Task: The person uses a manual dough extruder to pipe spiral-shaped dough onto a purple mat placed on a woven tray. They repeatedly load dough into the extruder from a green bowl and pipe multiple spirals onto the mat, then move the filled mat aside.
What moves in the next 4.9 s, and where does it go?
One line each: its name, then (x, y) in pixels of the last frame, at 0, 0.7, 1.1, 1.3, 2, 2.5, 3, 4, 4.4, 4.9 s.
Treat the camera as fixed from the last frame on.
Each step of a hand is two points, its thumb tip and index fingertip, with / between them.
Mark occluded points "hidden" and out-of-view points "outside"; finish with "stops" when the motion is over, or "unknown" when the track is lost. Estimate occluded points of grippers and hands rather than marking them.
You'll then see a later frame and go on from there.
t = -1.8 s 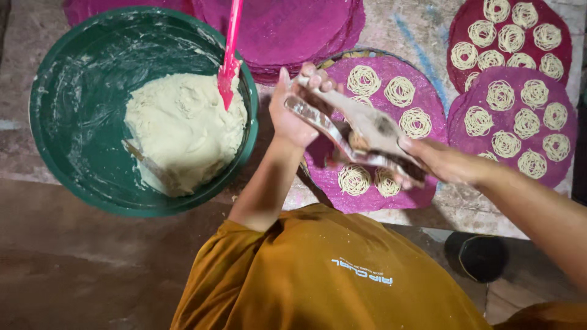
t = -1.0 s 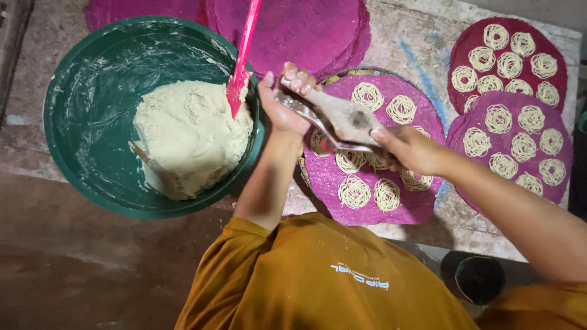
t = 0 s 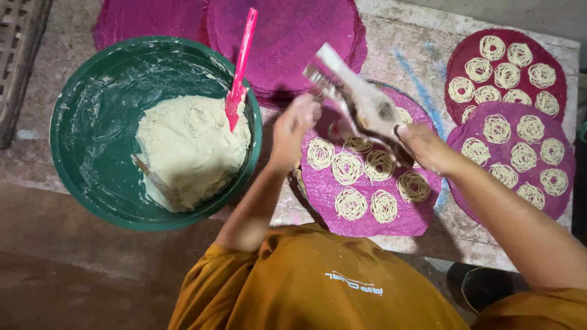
wooden dough extruder: (371, 110) (359, 94) (359, 91) (359, 83) (400, 67) (486, 197) (531, 235) (512, 227) (296, 280) (179, 227)
round purple mesh mat: (283, 39) (283, 39) (283, 39) (283, 39) (283, 39) (283, 39) (335, 33) (376, 169) (360, 140) (360, 140)
left hand: (304, 111)/(315, 95) (287, 39)/(302, 54) (290, 36)/(306, 50) (291, 34)/(316, 40) (303, 84)/(307, 60) (296, 66)/(296, 62) (310, 4)/(301, 3) (360, 241)/(382, 197) (307, 273)/(314, 260) (128, 229)/(145, 225)
right hand: (395, 128)/(389, 150) (382, 102)/(385, 119) (385, 98)/(391, 115) (385, 96)/(385, 107) (421, 97)/(397, 112) (480, 241)/(446, 220) (514, 279)/(489, 241) (467, 255)/(460, 241) (354, 298)/(358, 251) (267, 270)/(277, 241)

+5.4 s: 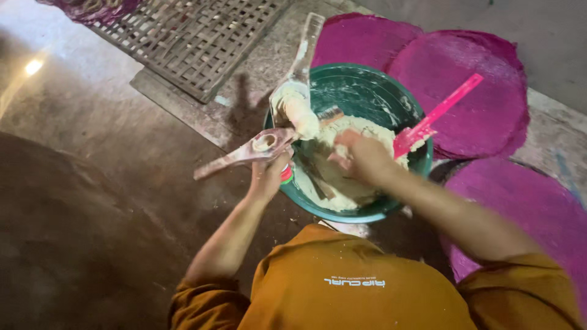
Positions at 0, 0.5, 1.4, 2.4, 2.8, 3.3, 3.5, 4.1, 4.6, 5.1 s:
wooden dough extruder: (280, 128) (286, 136) (331, 152) (313, 130) (316, 120) (328, 140) (325, 159) (316, 147) (293, 127) (295, 121)
flat metal dough knife: (315, 179) (332, 173) (380, 156) (349, 125) (358, 130) (355, 152) (337, 158) (341, 164) (332, 157) (377, 132)
left hand: (291, 155)/(291, 145) (298, 147)/(289, 137) (341, 163)/(333, 128) (326, 144)/(318, 119) (325, 136)/(316, 108) (333, 146)/(316, 114) (335, 170)/(336, 139) (316, 160)/(314, 128) (307, 141)/(295, 113) (291, 153)/(299, 133)
right hand: (330, 157)/(333, 141) (309, 140)/(312, 136) (411, 159)/(403, 159) (388, 153)/(373, 132) (375, 158)/(365, 142) (369, 159)/(366, 156) (362, 178)/(358, 171) (375, 175)/(369, 167) (352, 171)/(345, 155) (399, 156)/(394, 139)

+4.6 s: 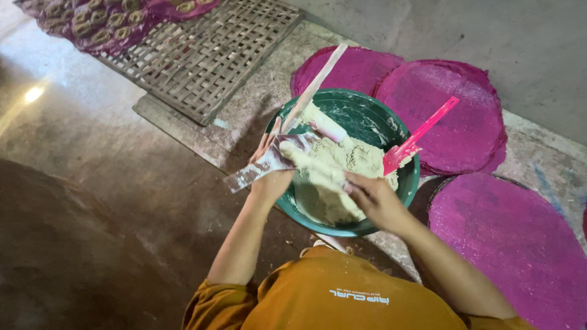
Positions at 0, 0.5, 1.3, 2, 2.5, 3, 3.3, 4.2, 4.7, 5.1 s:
wooden dough extruder: (289, 145) (290, 141) (388, 189) (544, 284) (569, 294) (509, 270) (518, 257) (513, 250) (516, 262) (493, 222)
flat metal dough knife: (326, 172) (366, 148) (337, 176) (316, 196) stops
left hand: (302, 158)/(290, 132) (287, 171)/(294, 152) (350, 223)/(363, 211) (542, 321)/(551, 303) (500, 209)/(549, 198) (443, 194)/(450, 202) (455, 184)/(462, 193) (453, 231)/(452, 225) (453, 196)/(483, 196) (427, 157)/(443, 173)
right hand: (345, 186)/(338, 171) (388, 171)/(382, 155) (448, 185)/(447, 135) outside outside (552, 300)/outside (559, 289)/(541, 314) (554, 284)/(533, 293) (551, 283)/(519, 297) (526, 242)/(519, 269)

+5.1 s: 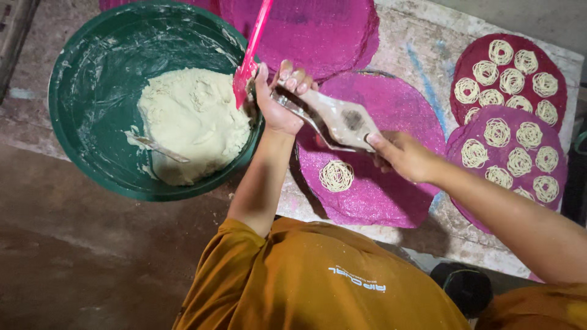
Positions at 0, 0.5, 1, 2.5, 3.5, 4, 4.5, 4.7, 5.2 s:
wooden dough extruder: (344, 124) (345, 119) (355, 105) (354, 72) (387, 51) (312, 168) (196, 224) (157, 162) (130, 112)
left hand: (263, 67)/(283, 83) (269, 65)/(286, 78) (303, 70)/(331, 91) (292, 12)/(310, 30) (335, 82)/(328, 58) (315, 213)/(344, 168) (163, 217)/(166, 196) (119, 188)/(139, 178) (152, 139)/(150, 132)
right hand: (375, 135)/(379, 161) (376, 129)/(380, 156) (385, 120)/(385, 140) (385, 85)/(388, 112) (406, 76)/(399, 94) (371, 173)/(386, 137) (273, 246)/(281, 230) (264, 148)/(260, 130) (135, 121)/(93, 75)

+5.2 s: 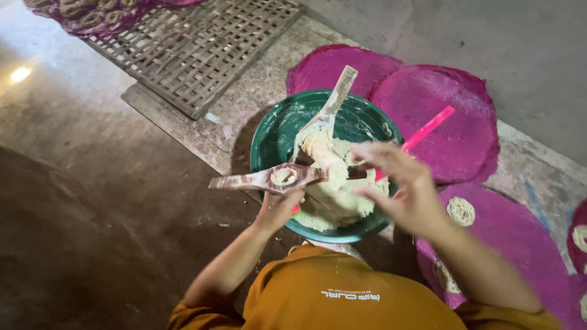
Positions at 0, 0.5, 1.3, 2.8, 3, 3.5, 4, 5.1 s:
wooden dough extruder: (298, 165) (302, 164) (270, 157) (290, 160) (297, 152) (294, 144) (316, 186) (275, 145)
flat metal dough knife: (360, 183) (316, 167) hidden (344, 165) (318, 172) (319, 176) (326, 187) (316, 181)
left hand: (304, 190)/(304, 184) (308, 169)/(300, 148) (284, 160)/(269, 145) (306, 175)/(297, 157) (302, 167)/(292, 148) (300, 161)/(291, 136) (322, 197)/(322, 179) (290, 163)/(277, 143)
right hand: (356, 185)/(358, 150) (327, 183)/(315, 171) (312, 164)/(315, 165) (381, 185)/(366, 171) (339, 191)/(328, 169) (342, 190)/(335, 172) (350, 205)/(347, 197) (339, 194)/(328, 175)

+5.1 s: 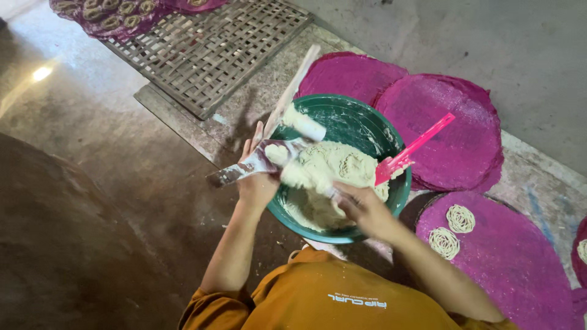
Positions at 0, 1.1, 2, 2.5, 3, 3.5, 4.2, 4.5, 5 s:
wooden dough extruder: (278, 145) (425, 259) outside outside (500, 308) (499, 263) (511, 264) (505, 256) (528, 256)
flat metal dough knife: (316, 182) (291, 200) stops
round purple mesh mat: (495, 261) (495, 261) (466, 272) (481, 272) (509, 278) stops
round woven bamboo tray: (491, 261) (491, 261) (462, 270) (470, 271) (493, 282) (493, 282) (493, 282) (493, 282) (485, 278)
left hand: (291, 162)/(280, 143) (402, 272)/(407, 250) (483, 198)/(481, 189) (409, 249)/(406, 227) (451, 213)/(489, 217) (452, 185)/(465, 185) (463, 182)/(475, 187) (462, 181)/(484, 194) (428, 247)/(440, 227)
right hand: (338, 195)/(327, 176) (468, 303)/(490, 275) outside outside outside (533, 304)/(499, 326) (536, 298)/(522, 329) (535, 292)/(515, 303) (554, 300)/(513, 294)

